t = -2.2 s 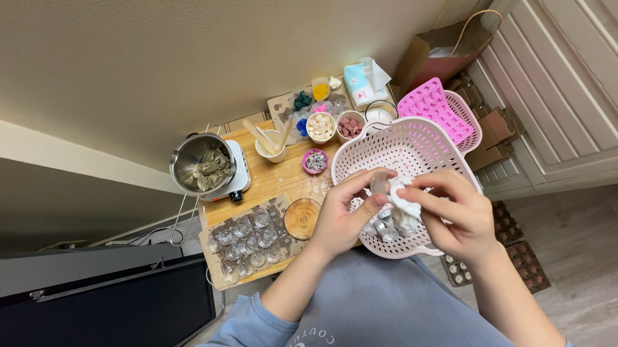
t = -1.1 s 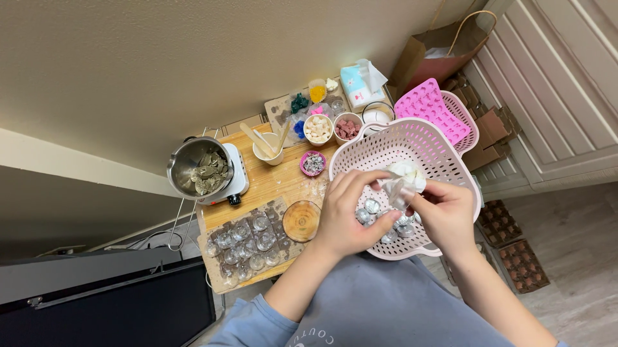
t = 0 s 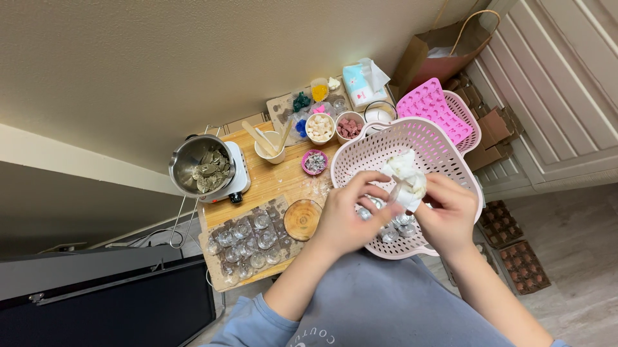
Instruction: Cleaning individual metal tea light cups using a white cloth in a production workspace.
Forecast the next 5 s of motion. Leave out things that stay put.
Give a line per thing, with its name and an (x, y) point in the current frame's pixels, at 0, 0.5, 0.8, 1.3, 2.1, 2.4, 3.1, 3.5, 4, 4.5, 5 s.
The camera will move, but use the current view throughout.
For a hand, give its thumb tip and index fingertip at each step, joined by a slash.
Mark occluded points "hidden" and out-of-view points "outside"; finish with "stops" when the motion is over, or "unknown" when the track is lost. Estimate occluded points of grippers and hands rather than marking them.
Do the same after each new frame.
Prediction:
white cloth: (406, 179) (395, 190) (395, 189) (395, 184) (390, 162) (389, 163) (384, 158) (392, 163) (395, 161) (389, 161) (382, 159)
left hand: (397, 207)/(390, 182) (404, 219)/(395, 214) (404, 222)/(389, 207) (386, 199)/(378, 194) (369, 174)/(363, 173) (377, 170)/(375, 154) (373, 163)/(367, 160) (382, 165)/(375, 156) (384, 166)/(377, 163) (379, 171)/(370, 171) (373, 161)/(366, 161)
right hand: (404, 195)/(404, 182) (407, 202)/(405, 191) (405, 202)/(400, 189) (398, 194)/(406, 193) (386, 176)/(393, 178) (384, 171)/(383, 177) (381, 162)/(378, 168) (384, 167)/(385, 175) (389, 173)/(392, 176) (388, 174)/(394, 177) (383, 165)/(382, 173)

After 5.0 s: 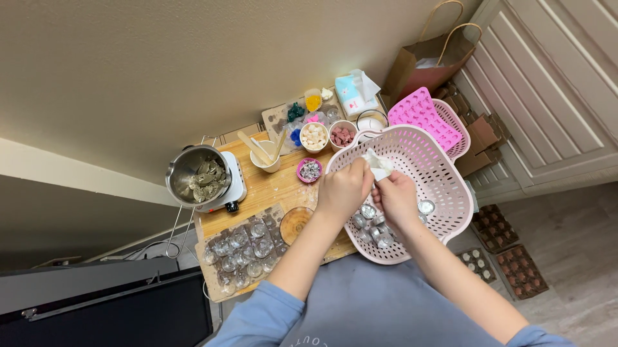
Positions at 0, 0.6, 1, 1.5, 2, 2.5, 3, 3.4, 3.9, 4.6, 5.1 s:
white cloth: (378, 165) (370, 168) (372, 165) (372, 178) (390, 172) (398, 160) (386, 190) (393, 186) (395, 190) (414, 188) (409, 180)
clear tea light cup: hidden hidden hidden (367, 195) (354, 180) (368, 190) (380, 195) (383, 200) (378, 197) (371, 190) (237, 220)
left hand: (368, 167)/(362, 167) (360, 168)/(355, 169) (360, 167)/(356, 166) (359, 202)/(372, 169) (364, 196)/(358, 166) (380, 209)/(374, 172) (387, 211)/(381, 178) (389, 215)/(384, 183) (384, 213)/(381, 179) (376, 206)/(372, 177) (259, 221)/(244, 208)
right hand: (379, 171)/(378, 179) (374, 172)/(375, 183) (365, 175)/(370, 183) (369, 183)/(375, 194) (385, 189)/(385, 184) (404, 172)/(401, 165) (403, 178)/(379, 179) (405, 187)/(382, 191) (395, 182)/(375, 184) (414, 186)/(400, 181) (410, 182)/(404, 181)

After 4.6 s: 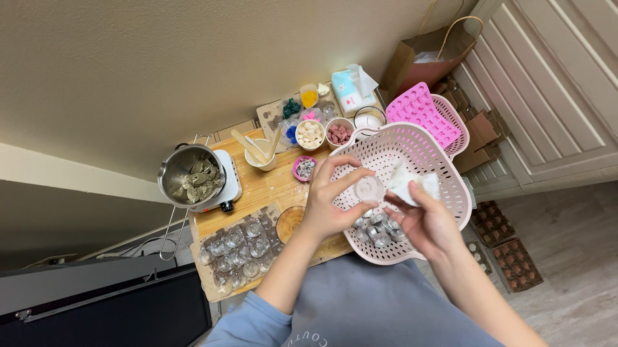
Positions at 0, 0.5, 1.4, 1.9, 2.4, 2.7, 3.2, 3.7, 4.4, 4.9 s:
white cloth: (412, 185) (407, 177) (371, 172) (369, 174) (372, 175) (370, 176) (358, 185) (378, 210) (445, 205) (442, 200)
clear tea light cup: (368, 189) (232, 219) (194, 286) (199, 286) (199, 286) (199, 286) (199, 286) (199, 286) hidden hidden
clear tea light cup: (223, 264) (223, 264) (223, 264) (223, 264) (224, 276) (220, 289) (250, 263) (338, 223) (385, 202) (373, 205)
left hand: (373, 204)/(370, 175) (255, 220)/(240, 206) (212, 277)/(190, 273) (224, 279)/(192, 272) (227, 286)/(224, 280) (227, 285)/(223, 284) (255, 260)/(246, 256) (345, 237)/(340, 210) (392, 220)/(391, 192) (379, 226)/(371, 204)
right hand: (412, 183)/(398, 179) (408, 178)/(402, 177) (372, 175)/(371, 170) (370, 176)/(368, 170) (372, 177)/(370, 172) (371, 178)/(370, 174) (361, 186)/(355, 180) (381, 210)/(366, 199) (448, 208)/(440, 206) (442, 204)/(442, 201)

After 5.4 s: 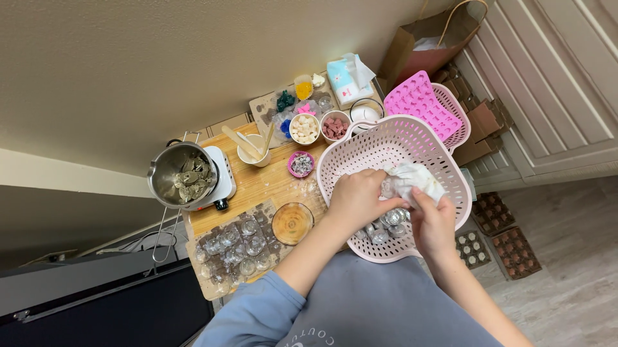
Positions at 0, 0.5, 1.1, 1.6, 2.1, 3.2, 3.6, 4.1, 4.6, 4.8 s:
white cloth: (415, 182) (406, 182) (409, 181) (408, 183) (398, 191) (394, 181) (388, 196) (394, 196) (387, 194) (377, 166)
clear tea light cup: (389, 187) (389, 186) (387, 189) (393, 194) hidden (389, 203) (382, 217) (390, 218) (383, 217) (389, 194)
left hand: (408, 207)/(384, 185) (395, 204)/(378, 184) (394, 211)/(377, 183) (381, 185)/(392, 175) (372, 186)/(384, 191) (370, 189)/(378, 189) (371, 209)/(373, 207) (369, 196)/(372, 206) (375, 212)/(383, 207) (372, 195)/(379, 186)
right hand: (416, 189)/(417, 188) (413, 195)/(400, 185) (401, 201)/(397, 191) (410, 192)/(403, 176) (405, 190)/(388, 184) (408, 202)/(391, 192) (402, 212)/(388, 202) (410, 209)/(390, 204) (399, 212)/(380, 204) (419, 194)/(389, 195)

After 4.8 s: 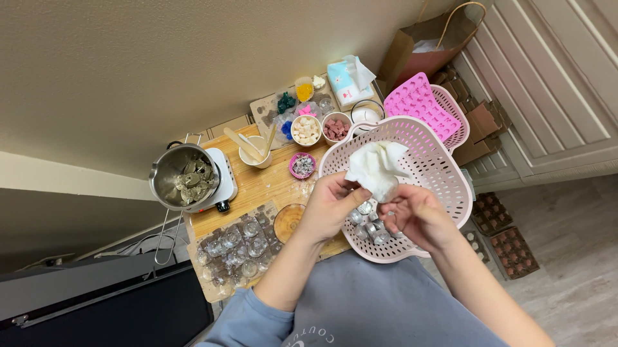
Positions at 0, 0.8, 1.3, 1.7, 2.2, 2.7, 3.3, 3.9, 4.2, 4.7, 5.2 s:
white cloth: (377, 168) (374, 180) (368, 166) (369, 177) (386, 196) (374, 183) (386, 178) (389, 197) (379, 168) (379, 183) (386, 174)
clear tea light cup: (389, 196) (385, 201) (387, 181) (389, 189) (384, 223) (388, 205) (394, 202) (384, 226) (391, 198) (382, 211) (389, 209)
left hand: (372, 196)/(379, 187) (369, 197)/(376, 191) (372, 189)/(374, 181) (371, 198)/(375, 188) (367, 207)/(375, 204) (368, 204)/(374, 196) (376, 193)/(385, 192) (378, 213)/(388, 210) (376, 191)/(384, 183) (369, 196)/(377, 192) (377, 204)/(384, 197)
right hand: (419, 195)/(389, 196) (395, 195)/(384, 200) (398, 186)/(374, 184) (403, 186)/(395, 198) (400, 211)/(385, 197) (409, 190)/(395, 204) (396, 187)/(387, 201) (395, 213)/(398, 219) (406, 186)/(388, 191) (394, 204)/(388, 207) (402, 189)/(391, 190)

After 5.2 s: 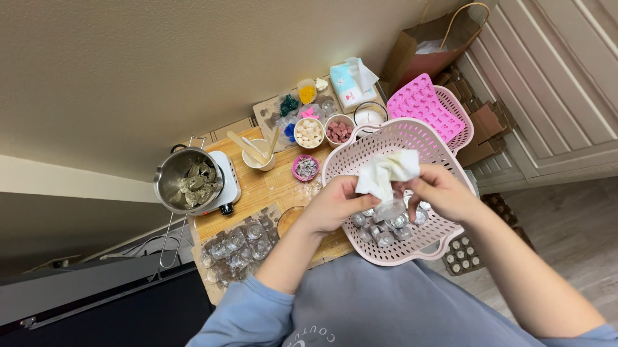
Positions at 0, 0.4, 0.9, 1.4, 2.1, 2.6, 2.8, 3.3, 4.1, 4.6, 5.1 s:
white cloth: (387, 173) (375, 172) (377, 169) (380, 176) (293, 175) (190, 265) (179, 292) (169, 327) (207, 272) (248, 251) (339, 216)
clear tea light cup: (390, 207) (383, 201) (390, 192) (383, 200) (362, 198) (269, 233) (245, 248) (228, 270) hidden hidden hidden
left hand: (378, 202)/(386, 195) (368, 198)/(374, 184) (376, 198)/(379, 185) (377, 194)/(376, 193) (295, 189)/(296, 190) (198, 277)/(201, 273) (190, 304)/(194, 301) (180, 334)/(185, 331) (190, 303)/(208, 286) (235, 254)/(229, 245) (325, 213)/(325, 196)
right hand: (403, 187)/(393, 188) (398, 197)/(395, 191) (386, 206)/(385, 177) (381, 212)/(389, 183) (355, 214)/(356, 185) (270, 244)/(260, 222) (252, 257)/(237, 240) (235, 281)/(222, 263) (219, 253)/(217, 259) (268, 246)/(242, 246) (350, 240)/(333, 221)

